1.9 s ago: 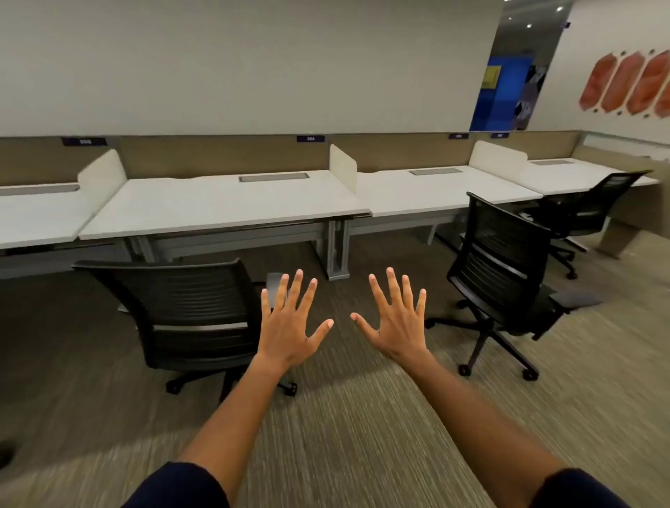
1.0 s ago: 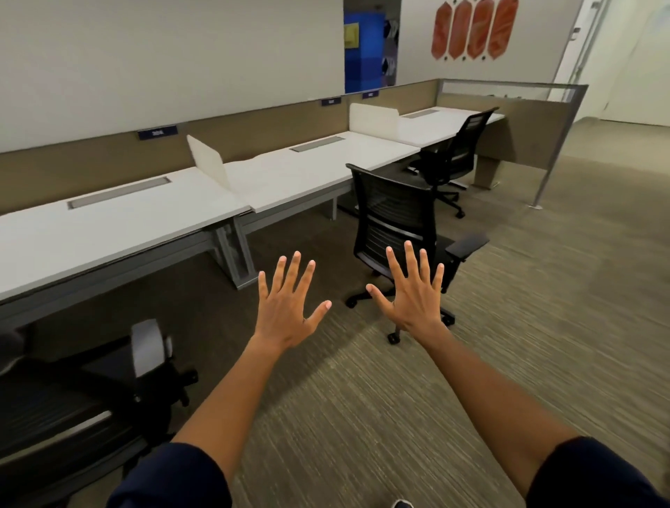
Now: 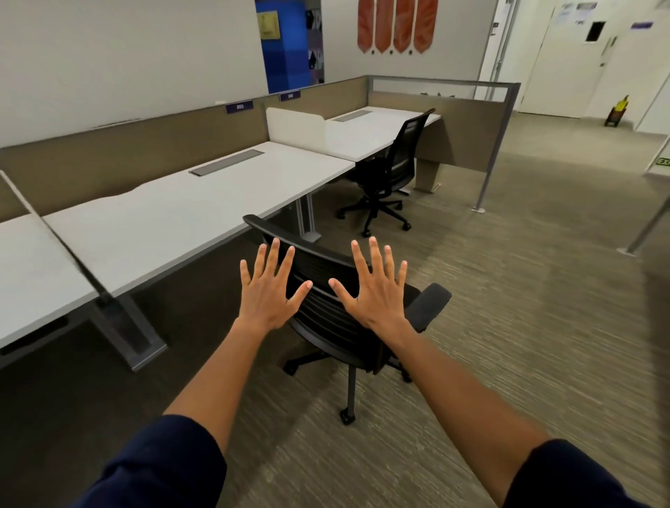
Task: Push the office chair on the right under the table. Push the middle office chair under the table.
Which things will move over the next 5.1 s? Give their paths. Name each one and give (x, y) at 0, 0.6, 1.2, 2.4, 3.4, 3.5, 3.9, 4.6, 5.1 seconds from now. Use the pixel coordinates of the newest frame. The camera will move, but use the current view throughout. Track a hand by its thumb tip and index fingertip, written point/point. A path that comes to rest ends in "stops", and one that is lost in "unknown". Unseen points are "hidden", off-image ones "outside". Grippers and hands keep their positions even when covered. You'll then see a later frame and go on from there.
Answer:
black mesh-back office chair: (345, 314) (343, 301) (345, 285) (310, 260) (293, 261) (283, 257) stops
left hand: (308, 281)/(289, 247) (302, 220)/(289, 227) (310, 207)/(303, 226) (291, 185)/(287, 197) (288, 175)/(271, 173) (287, 175)/(268, 171) (269, 188)/(244, 181) (155, 403)/(85, 431) unknown
right hand: (334, 281)/(357, 244) (321, 238)/(343, 257) (343, 219)/(360, 231) (327, 180)/(343, 190) (308, 169)/(306, 160) (302, 168)/(298, 157) (276, 183)/(265, 169) (182, 370)/(135, 346) outside

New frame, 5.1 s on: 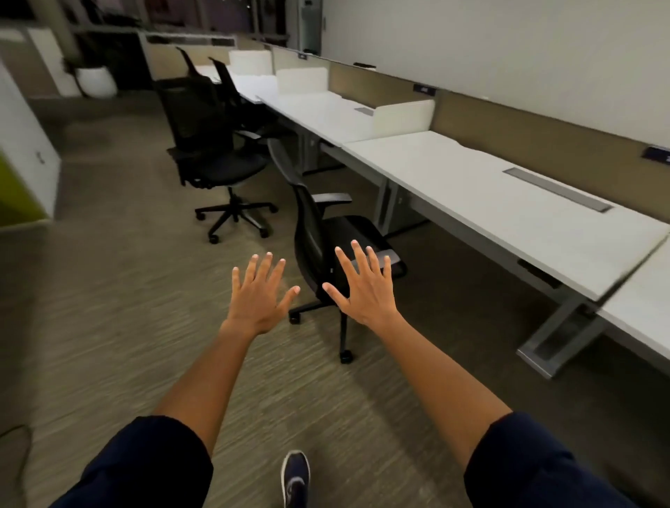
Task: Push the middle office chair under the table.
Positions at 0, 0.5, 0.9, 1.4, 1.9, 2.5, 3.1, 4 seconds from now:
black mesh-back office chair: (333, 246) (333, 246) (333, 246) (322, 238) (326, 241) (362, 238) (399, 238) (395, 230)
left hand: (295, 287)/(279, 258) (243, 192)/(234, 174) (260, 160)/(257, 146) (274, 148)/(283, 142) (292, 145)/(286, 154) (337, 146)/(334, 157) (384, 146)/(384, 154) (381, 147)/(391, 138)
right hand: (326, 284)/(341, 250) (262, 186)/(277, 167) (264, 157)/(281, 143) (279, 157)/(304, 167) (297, 159)/(300, 179) (350, 161)/(353, 179) (397, 159)/(405, 177) (388, 150)/(413, 148)

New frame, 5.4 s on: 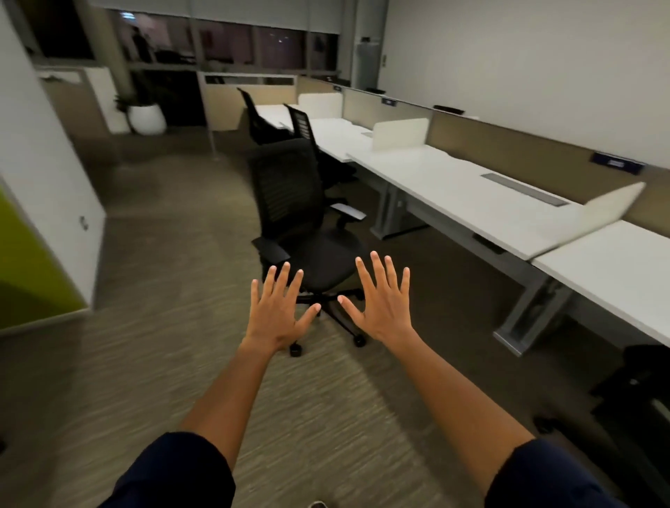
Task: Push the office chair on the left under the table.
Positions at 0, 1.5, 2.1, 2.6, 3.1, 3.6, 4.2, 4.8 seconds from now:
black mesh-back office chair: (304, 230) (304, 230) (304, 230) (287, 214) (256, 193) (234, 168) (257, 171) (302, 171)
left hand: (316, 304)/(297, 270) (186, 166)/(185, 154) (215, 148)/(218, 137) (236, 147)/(244, 139) (241, 147)/(254, 141) (247, 150)/(263, 144) (270, 150)/(284, 157) (313, 150)/(313, 158)
right hand: (342, 297)/(361, 260) (205, 170)/(224, 157) (230, 144)/(248, 137) (247, 152)/(260, 147) (238, 160)/(251, 154) (244, 153)/(263, 154) (267, 157)/(284, 163) (312, 156)/(312, 170)

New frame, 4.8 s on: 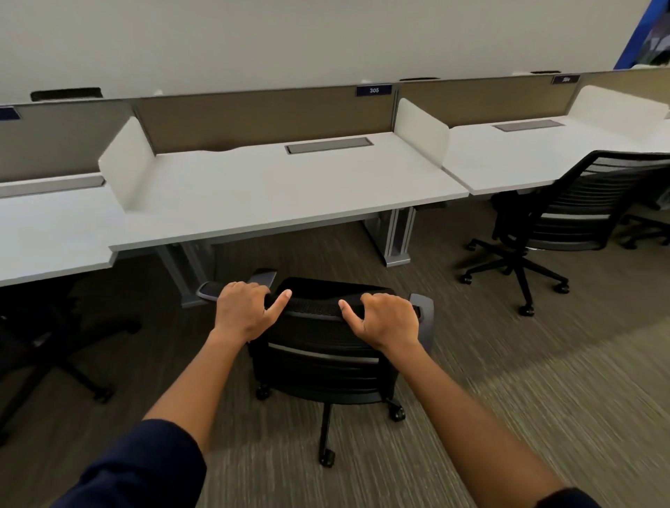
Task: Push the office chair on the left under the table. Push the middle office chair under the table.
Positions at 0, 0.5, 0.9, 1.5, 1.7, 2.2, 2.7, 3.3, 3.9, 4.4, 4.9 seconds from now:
black mesh-back office chair: (325, 348) (306, 286) (293, 245) (305, 225) (308, 227) (314, 233) (322, 232) (316, 218) (313, 216) (309, 269) (309, 269)
left hand: (288, 292)/(261, 307) (277, 236)/(258, 253) (278, 205)/(256, 225) (293, 189)/(274, 210) (291, 191)/(275, 200) (283, 199)/(265, 221) (304, 198)/(281, 218) (299, 184)/(277, 202) (298, 181)/(278, 198) (331, 189)/(316, 170) (436, 221)/(428, 197)
right hand: (343, 300)/(375, 320) (321, 244)/(349, 263) (318, 209)/(337, 222) (329, 190)/(342, 186) (330, 191)/(342, 188) (337, 197)/(358, 212) (358, 190)/(371, 202) (352, 180)/(366, 192) (348, 176)/(354, 178) (347, 183)/(359, 166) (447, 219)/(470, 200)

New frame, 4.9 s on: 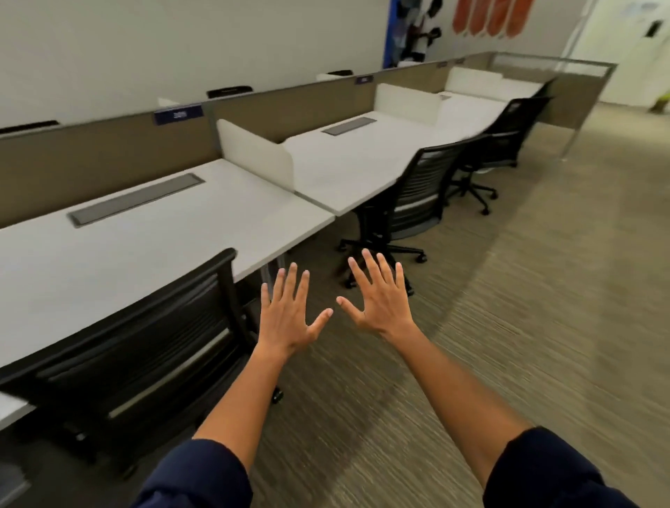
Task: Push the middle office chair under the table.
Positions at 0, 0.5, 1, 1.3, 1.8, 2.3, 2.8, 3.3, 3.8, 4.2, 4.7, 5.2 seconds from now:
black mesh-back office chair: (410, 201) (410, 201) (410, 201) (410, 201) (410, 201) (410, 201) (410, 203) (421, 205) (421, 202) (410, 197) (405, 195) (358, 230)
left hand: (329, 307)/(303, 270) (506, 276)/(478, 240) (549, 233)/(525, 205) (536, 195)/(516, 175) (491, 155)/(474, 140) (457, 141)/(437, 134) (451, 142)/(437, 153) (470, 142)/(457, 153) (461, 133)/(461, 147) (449, 131)/(449, 145) (442, 129)/(440, 144) (465, 131)/(448, 126)
right hand: (340, 298)/(353, 259) (516, 268)/(532, 237) (578, 232)/(591, 210) (563, 196)/(576, 176) (513, 152)/(516, 138) (476, 139)/(470, 128) (465, 136)/(471, 143) (480, 136)/(485, 143) (473, 127)/(478, 134) (460, 126)/(462, 133) (452, 124)/(448, 131) (472, 124)/(459, 117)

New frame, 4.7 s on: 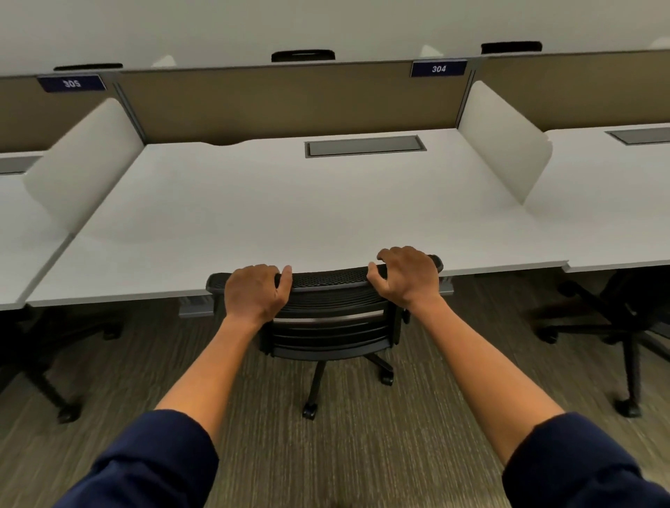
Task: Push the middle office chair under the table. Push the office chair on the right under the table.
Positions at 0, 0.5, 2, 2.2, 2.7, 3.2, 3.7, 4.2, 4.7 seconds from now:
black mesh-back office chair: (641, 302) (641, 302) (641, 302) (641, 302) (641, 302) (641, 302) outside outside outside
black mesh-back office chair: (330, 316) (340, 307) stops
left hand: (290, 267)/(269, 297) (325, 311)/(297, 269) outside outside outside outside outside outside outside
right hand: (371, 261)/(387, 266) (365, 306)/(382, 257) outside outside outside outside outside outside outside

